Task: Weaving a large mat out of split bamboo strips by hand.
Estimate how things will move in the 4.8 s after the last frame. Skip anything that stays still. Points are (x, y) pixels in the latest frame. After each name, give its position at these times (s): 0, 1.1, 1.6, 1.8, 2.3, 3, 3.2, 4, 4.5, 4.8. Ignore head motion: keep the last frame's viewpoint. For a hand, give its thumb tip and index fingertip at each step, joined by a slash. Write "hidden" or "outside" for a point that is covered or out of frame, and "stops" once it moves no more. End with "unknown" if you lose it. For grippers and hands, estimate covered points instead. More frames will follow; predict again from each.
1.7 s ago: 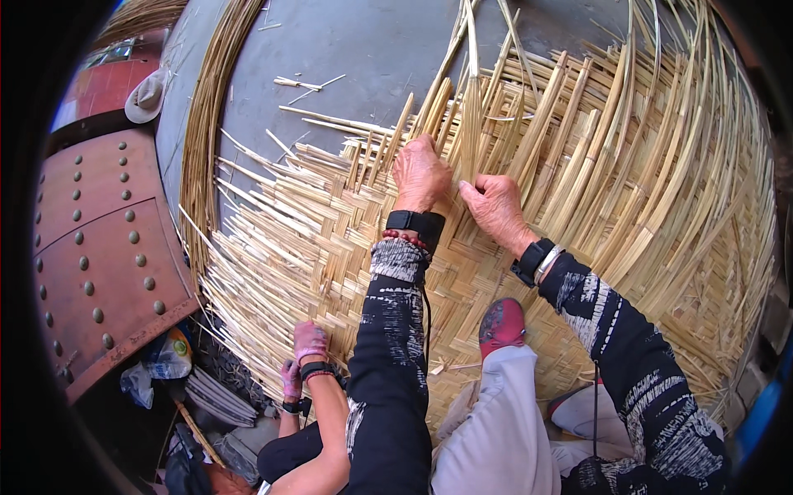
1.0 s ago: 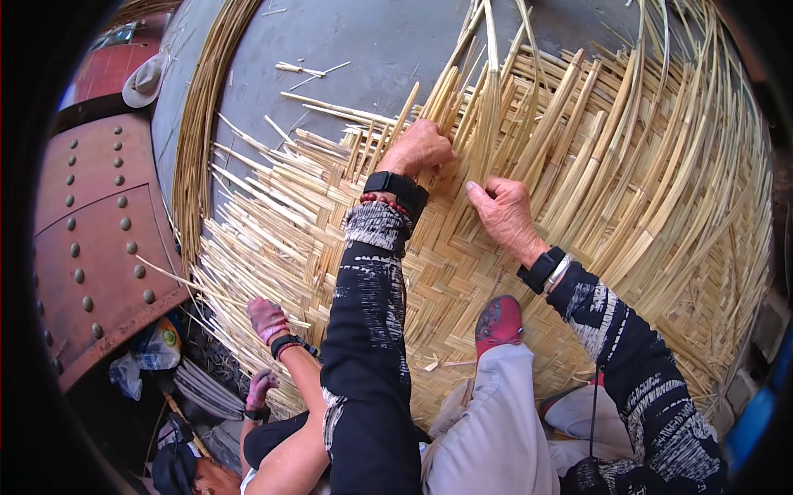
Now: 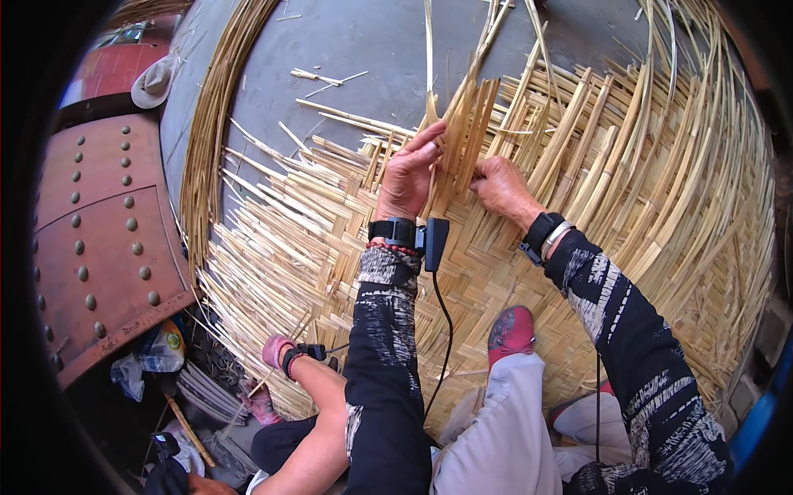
long pale tapered bamboo strip: (431, 93) (334, 143) (329, 142) (325, 145) (320, 146) (318, 146) (319, 146) (320, 147) (309, 151) (302, 146)
left hand: (432, 145)/(442, 123) (387, 155)/(379, 146) (374, 147)/(375, 152) (379, 150)/(374, 157) (387, 159)/(373, 160) (381, 157)/(368, 159) (383, 158)/(370, 157) (386, 156)/(369, 157) (379, 162)/(365, 163) (384, 172)/(369, 164)
right hand: (468, 183)/(463, 172) (475, 245)/(476, 211) (471, 271)/(466, 217) (469, 269)/(466, 219) (471, 271)/(469, 226) (471, 260)/(463, 217) (472, 256)/(462, 218) (471, 245)/(462, 207) (429, 206)/(436, 192) (406, 182)/(410, 171)

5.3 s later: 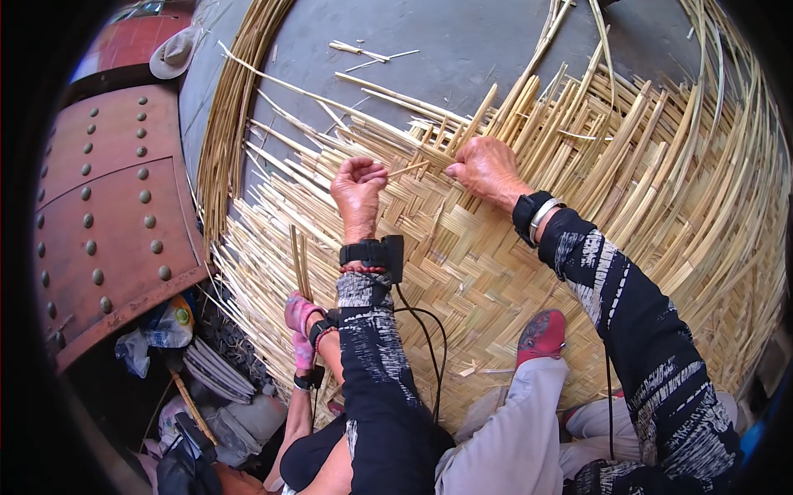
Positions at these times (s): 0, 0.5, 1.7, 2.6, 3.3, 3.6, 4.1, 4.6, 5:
long pale tapered bamboo strip: (344, 110) (463, 76) (494, 71) (486, 64) (434, 76) (430, 74) (428, 74) (417, 73) (391, 70)
short brownish bamboo strip: (477, 118) (477, 118) (471, 124) (468, 118) (466, 125) (469, 128) stops
left hand: (382, 175)/(371, 161) (408, 165)/(411, 157) (449, 154)/(447, 150) (450, 158)/(446, 152) (448, 171)/(452, 150) (447, 170)/(450, 148) (442, 173)/(449, 152) (439, 165)/(441, 146) (436, 130)/(440, 133)
right hand: (449, 170)/(460, 171) (467, 155)/(473, 165) (472, 158)/(480, 167) (474, 153)/(475, 155) (459, 155)/(454, 141) (468, 154)/(454, 140) (465, 153)/(452, 141) (457, 152)/(450, 144) (455, 149)/(453, 144)

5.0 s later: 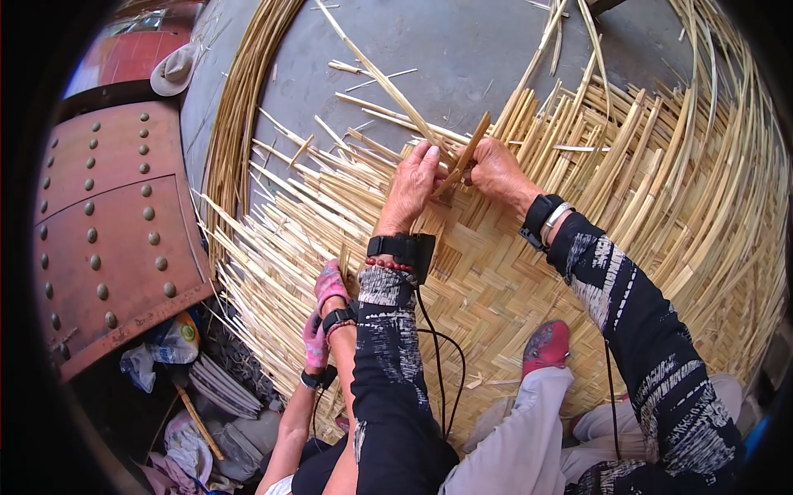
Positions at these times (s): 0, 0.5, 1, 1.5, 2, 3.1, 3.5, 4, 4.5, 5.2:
long pale tapered bamboo strip: (392, 89) (362, 106) (351, 117) (348, 117) (354, 112) (362, 101) (349, 112) stops
left hand: (437, 148)/(441, 151) (436, 155)/(438, 154) (432, 154)/(428, 153) (431, 152)/(429, 155) (431, 149)/(427, 152) (440, 139)/(435, 141) (434, 148)/(431, 154) (431, 152)/(429, 158) (433, 160)/(433, 162) (449, 185)/(447, 185)

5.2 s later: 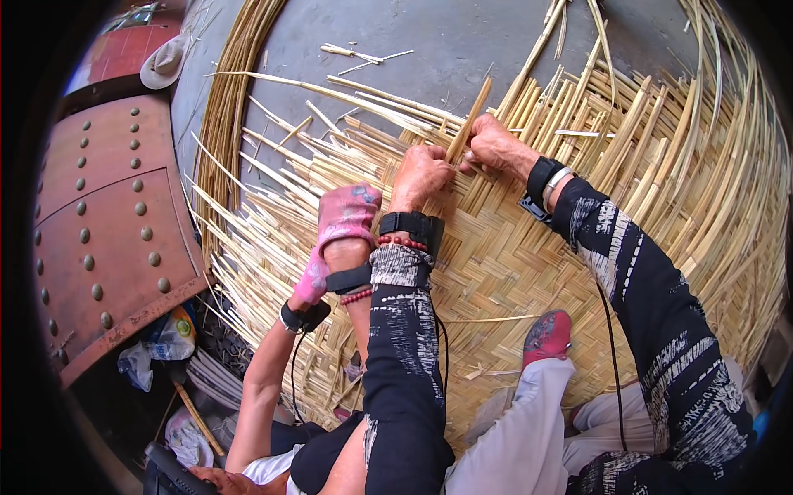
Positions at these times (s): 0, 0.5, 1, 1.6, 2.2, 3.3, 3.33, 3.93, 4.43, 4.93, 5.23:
left hand: (451, 171)/(449, 171) (448, 169)/(445, 167) (450, 176)/(450, 170) (456, 181)/(446, 160) (465, 192)/(439, 160) (430, 171)/(424, 167) (430, 171)/(424, 167) (423, 165)/(418, 164) (425, 164)/(429, 162) (433, 161)/(426, 160) (439, 161)/(431, 162)
right hand: (464, 152)/(452, 149) (471, 149)/(470, 146) (468, 153)/(469, 151) (467, 158)/(470, 155) (472, 156)/(474, 156) (471, 158)/(472, 156) (471, 159)/(472, 156) (470, 157)/(470, 156) stops

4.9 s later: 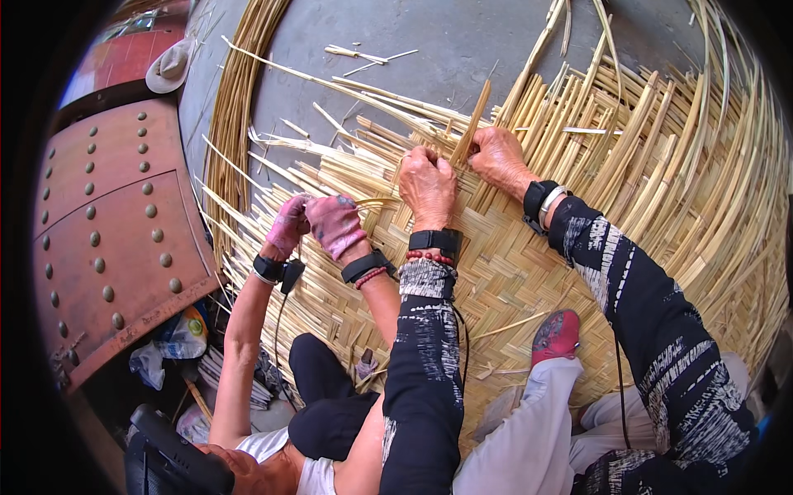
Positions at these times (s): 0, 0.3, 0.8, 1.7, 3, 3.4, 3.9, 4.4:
long pale tapered bamboo strip: (344, 90) (347, 92) (344, 98) (344, 93) (328, 137) (328, 135) (331, 123) (340, 120)
left hand: (438, 161)/(431, 160) (444, 161)/(436, 162) (442, 169)/(430, 167) (439, 183)/(442, 166) (427, 141)/(417, 139) (419, 147)/(412, 143) (422, 142)/(419, 143) (418, 141)/(416, 136)
right hand: (474, 155)/(471, 154) (474, 154)/(471, 152) (475, 153)/(471, 150) (472, 155)/(470, 153) (475, 155)/(474, 158) (484, 176)/(474, 156) (477, 228)/(465, 183) (485, 236)/(472, 199)

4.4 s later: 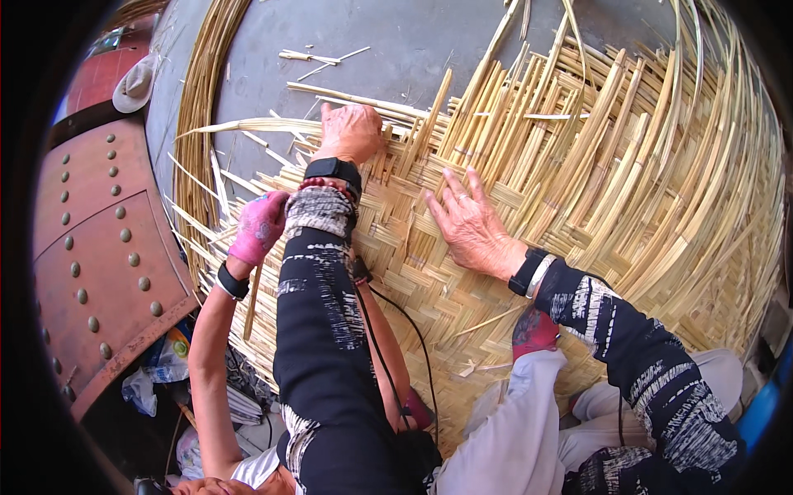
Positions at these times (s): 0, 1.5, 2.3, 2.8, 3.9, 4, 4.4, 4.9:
left hand: (375, 141)/(373, 135) (415, 186)/(386, 165) (409, 187)/(382, 161) (506, 273)/(498, 243) (446, 334)/(445, 324) (449, 330)/(447, 320) (447, 323)/(444, 312) (446, 304)/(444, 289)
right hand: (452, 233)/(435, 196) (457, 234)/(434, 190) (515, 271)/(500, 249) (567, 308)/(567, 300) (718, 311)/(715, 308) (755, 325)/(753, 316) unknown

